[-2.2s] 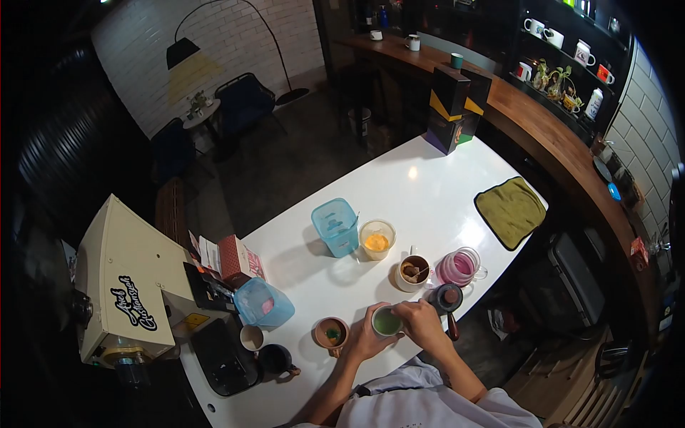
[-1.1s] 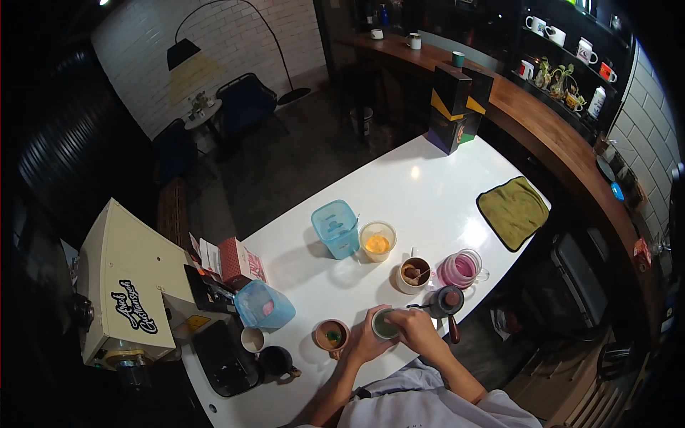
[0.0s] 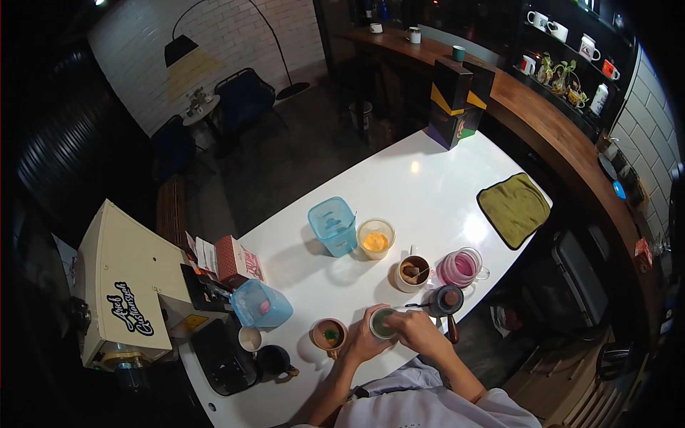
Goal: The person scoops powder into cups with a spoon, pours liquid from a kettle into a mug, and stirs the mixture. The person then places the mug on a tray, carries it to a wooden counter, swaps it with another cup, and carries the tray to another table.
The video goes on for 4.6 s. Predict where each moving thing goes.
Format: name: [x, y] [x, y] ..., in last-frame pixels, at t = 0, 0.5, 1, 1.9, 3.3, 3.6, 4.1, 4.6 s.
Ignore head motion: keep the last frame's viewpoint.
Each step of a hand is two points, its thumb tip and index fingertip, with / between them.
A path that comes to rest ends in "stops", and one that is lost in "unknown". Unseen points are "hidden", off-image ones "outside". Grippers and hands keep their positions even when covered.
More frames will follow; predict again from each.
metal stirring spoon: hidden [389, 327] [388, 324] [399, 318] [396, 321] stops
right hand: [397, 336]/[388, 326] [400, 338]/[392, 331] [393, 334]/[392, 328] [402, 319]/[403, 324] stops

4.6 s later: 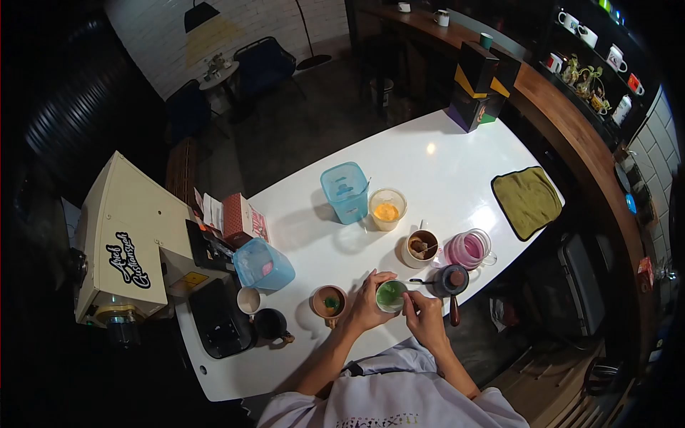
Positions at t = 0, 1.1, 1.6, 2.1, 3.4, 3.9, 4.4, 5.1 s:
metal stirring spoon: [398, 296] hidden [399, 298] [405, 293] [417, 261] [421, 263] [426, 261] hidden
left hand: [401, 309]/[389, 277] [402, 307]/[389, 276] [401, 306]/[387, 275] [403, 302]/[385, 271] [401, 318]/[382, 285] [399, 313]/[382, 280] [402, 318]/[372, 273] outside/[507, 425]

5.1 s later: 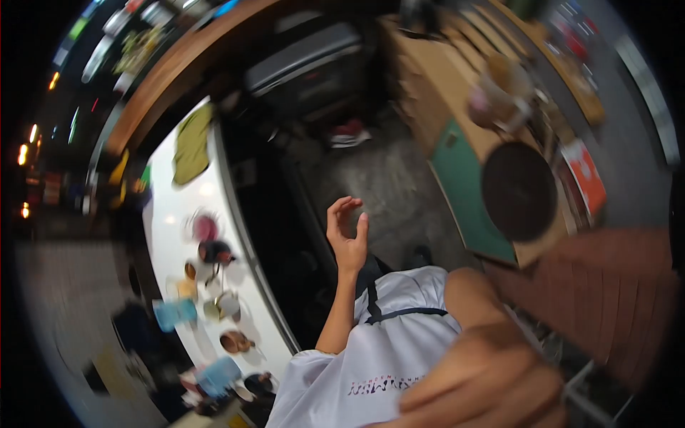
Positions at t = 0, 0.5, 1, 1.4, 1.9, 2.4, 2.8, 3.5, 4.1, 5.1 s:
white floral mug with gold handle and green drink: [226, 305] [226, 305] [226, 305] [226, 305] [226, 305] [223, 304] [216, 314] [347, 422] outside outside
round dark brown serving tray: [518, 192] [564, 201] [535, 232] [318, 350] [235, 420] [282, 379] [290, 368] outside outside outside
left hand: [364, 214]/[350, 198] [500, 208]/[488, 212] [443, 225]/[443, 227] [318, 316]/[326, 306] [334, 399]/[319, 381] [363, 394]/[348, 382] [383, 367]/[364, 360] [418, 401]/[401, 398] outside outside
right hand: outside [517, 294]/[520, 285] [543, 253]/[536, 252] [409, 220]/[401, 214] [254, 286]/[265, 295] [228, 303]/[229, 298] [219, 312]/[228, 305] [338, 420]/[337, 412] outside outside

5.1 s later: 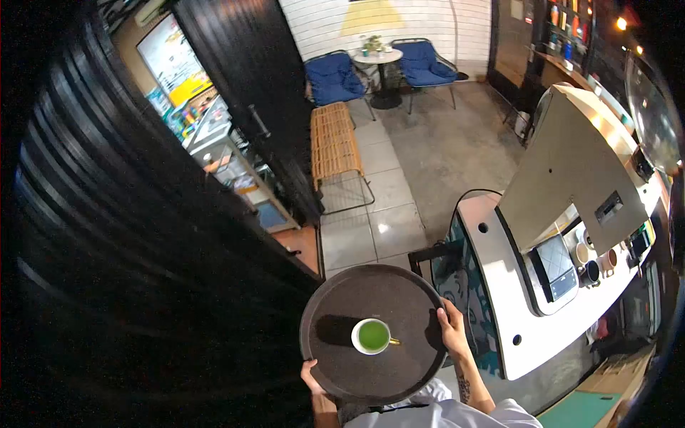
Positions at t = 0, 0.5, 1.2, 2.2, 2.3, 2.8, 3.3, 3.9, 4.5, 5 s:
white floral mug with gold handle and green drink: [371, 336] [373, 238] [406, 128] [499, 81] [507, 79] [541, 73] [567, 76] [575, 81] [573, 89] [575, 88]
round dark brown serving tray: [374, 334] [372, 241] [409, 131] [497, 84] [505, 82] [540, 76] [565, 79] [574, 84] [573, 91] [574, 90]
left hand: [311, 360]/[316, 348] [320, 229]/[322, 233] [370, 125]/[369, 131] [476, 72]/[476, 76] [486, 71]/[484, 75] [521, 63]/[525, 69] [550, 68]/[551, 72] [557, 73]/[557, 75] stops
right hand: [438, 309]/[434, 300] [435, 243]/[439, 238] [449, 131]/[453, 133] [515, 90]/[522, 91] [524, 90]/[531, 90] [556, 88]/[561, 88] [580, 89]/[583, 90] [590, 95]/[592, 97] [596, 90]/[602, 91] [598, 90]/[603, 91]

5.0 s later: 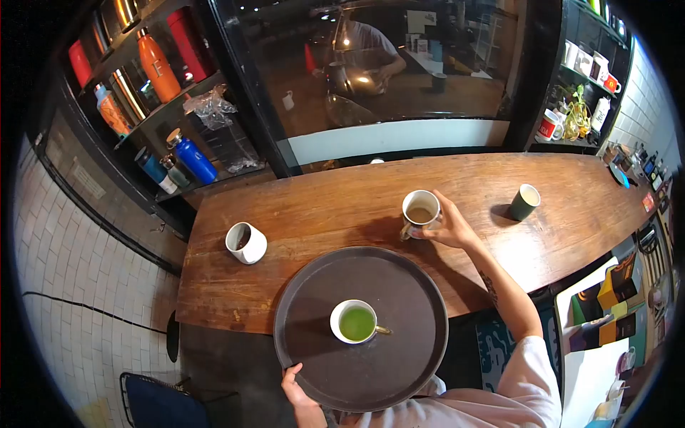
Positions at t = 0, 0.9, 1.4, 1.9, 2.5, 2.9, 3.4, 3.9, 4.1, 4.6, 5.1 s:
white floral mug with gold handle and green drink: [354, 322] [361, 315] [358, 319] [384, 225] [396, 206] stops
white mug with gold upper band: [421, 215] [475, 232] [475, 232] [475, 232] [475, 232] [475, 232] [475, 232] [478, 245] [471, 247] [338, 345] [226, 411]
round dark brown serving tray: [361, 328] [363, 326] [361, 326] [362, 329] [359, 333] [360, 332] [367, 330] [368, 328] [371, 327] [331, 356] [244, 409]
left hand: [296, 366]/[294, 351] [299, 362]/[302, 350] [299, 360]/[305, 350] [301, 363]/[303, 351] [295, 363]/[307, 352] [286, 366]/[303, 349] [289, 366]/[308, 347] [304, 369]/[316, 351] [300, 366]/[317, 346] [275, 399]/[288, 381] outside
right hand: [414, 235]/[419, 200] [408, 308]/[395, 257] [380, 337]/[337, 307] [381, 241]/[387, 209] [390, 215]/[405, 194] [442, 270]/[450, 252] [444, 250]/[446, 242] [480, 262]/[469, 274] [476, 270]/[471, 286] [358, 367]/[367, 372] [239, 420]/[247, 419]

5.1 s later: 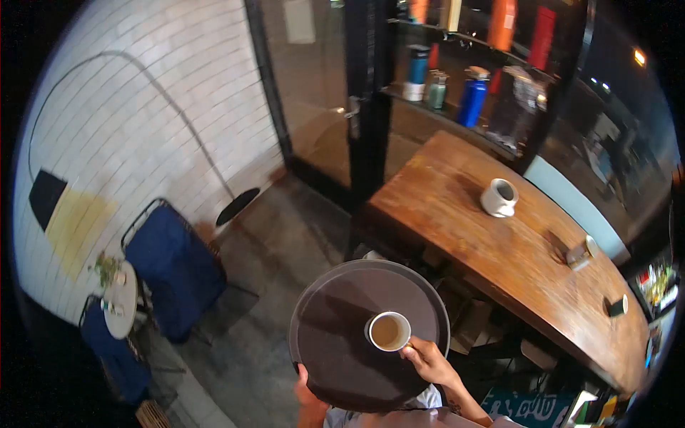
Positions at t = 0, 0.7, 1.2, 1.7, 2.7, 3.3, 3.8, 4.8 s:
white mug with gold upper band: [387, 331] [360, 281] [383, 279] [399, 265] [286, 361] outside hidden hidden
round dark brown serving tray: [369, 335] [314, 355] [351, 346] [355, 337] [307, 414] outside hidden hidden
left hand: [300, 364]/[317, 350] [285, 382]/[296, 379] [322, 373]/[334, 372] [330, 367]/[339, 362] outside outside unknown
right hand: [403, 348]/[402, 350] [361, 288]/[362, 295] [377, 272]/[382, 275] [386, 264]/[394, 265] [300, 371]/[308, 372] outside unknown

